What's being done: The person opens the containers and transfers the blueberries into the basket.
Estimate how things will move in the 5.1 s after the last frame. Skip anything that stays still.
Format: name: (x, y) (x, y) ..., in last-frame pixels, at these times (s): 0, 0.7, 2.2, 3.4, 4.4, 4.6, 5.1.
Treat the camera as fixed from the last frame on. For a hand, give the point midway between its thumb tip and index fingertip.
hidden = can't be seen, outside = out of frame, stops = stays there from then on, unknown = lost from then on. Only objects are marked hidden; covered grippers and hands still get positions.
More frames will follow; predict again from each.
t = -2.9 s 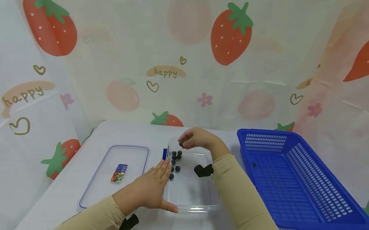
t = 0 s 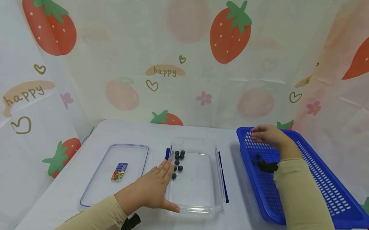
blueberry: (180, 168) (180, 168) (180, 168) (180, 169) (182, 148) (193, 140) (236, 132)
right hand: (245, 132) (217, 122) (176, 148) (179, 166) (181, 146) (191, 139) (231, 131)

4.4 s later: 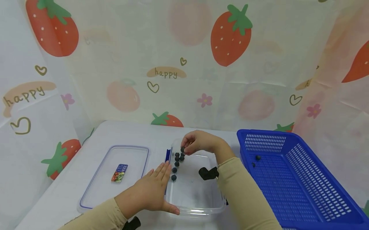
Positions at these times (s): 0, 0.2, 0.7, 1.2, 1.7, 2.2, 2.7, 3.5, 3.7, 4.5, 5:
blueberry: (183, 149) (194, 141) (237, 133) (263, 144) (265, 159) hidden hidden hidden hidden hidden hidden
right hand: (182, 148) (192, 140) (232, 133) (255, 143) (258, 157) (258, 163) (257, 150) (215, 134) (203, 136) (175, 158) (176, 170)

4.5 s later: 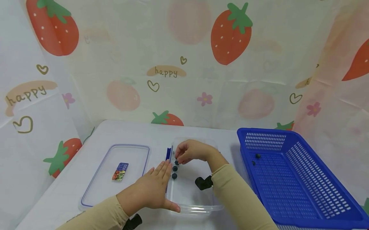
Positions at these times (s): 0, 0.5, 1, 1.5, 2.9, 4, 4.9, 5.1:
blueberry: (174, 176) (174, 176) (174, 174) (174, 165) (251, 134) (275, 163) (261, 174) (261, 174)
right hand: (176, 156) (176, 169) (175, 171) (173, 161) (244, 133) (266, 160) (265, 152) (263, 146)

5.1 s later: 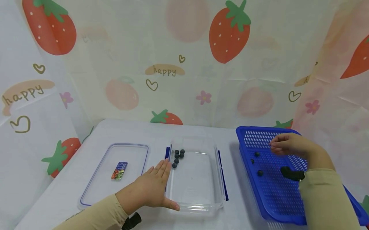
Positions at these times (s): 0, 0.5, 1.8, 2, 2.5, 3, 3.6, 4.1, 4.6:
blueberry: (174, 165) (174, 165) (174, 165) (174, 165) (174, 165) (174, 165) (175, 163) (175, 156) (182, 141)
right hand: (262, 144) (245, 132) (189, 134) (182, 135) (177, 148) (177, 160) (175, 163) (173, 153) (181, 140)

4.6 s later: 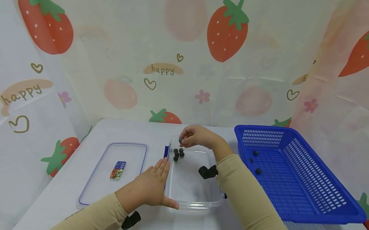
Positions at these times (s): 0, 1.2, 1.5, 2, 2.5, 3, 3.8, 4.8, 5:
blueberry: (180, 140) (261, 130) (270, 138) (277, 149) (264, 164) stops
right hand: (179, 139) (253, 129) (263, 136) (270, 147) (271, 154) (272, 148) (250, 131) (193, 132) (183, 135)

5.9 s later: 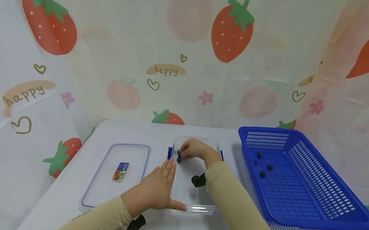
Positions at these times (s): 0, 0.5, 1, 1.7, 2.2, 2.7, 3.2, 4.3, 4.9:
blueberry: (179, 160) (179, 160) (177, 160) (177, 152) (191, 135) (226, 121) (262, 122) (286, 149) (274, 151)
right hand: (179, 152) (178, 155) (177, 157) (175, 150) (188, 134) (220, 122) (254, 122) (276, 147) (279, 145)

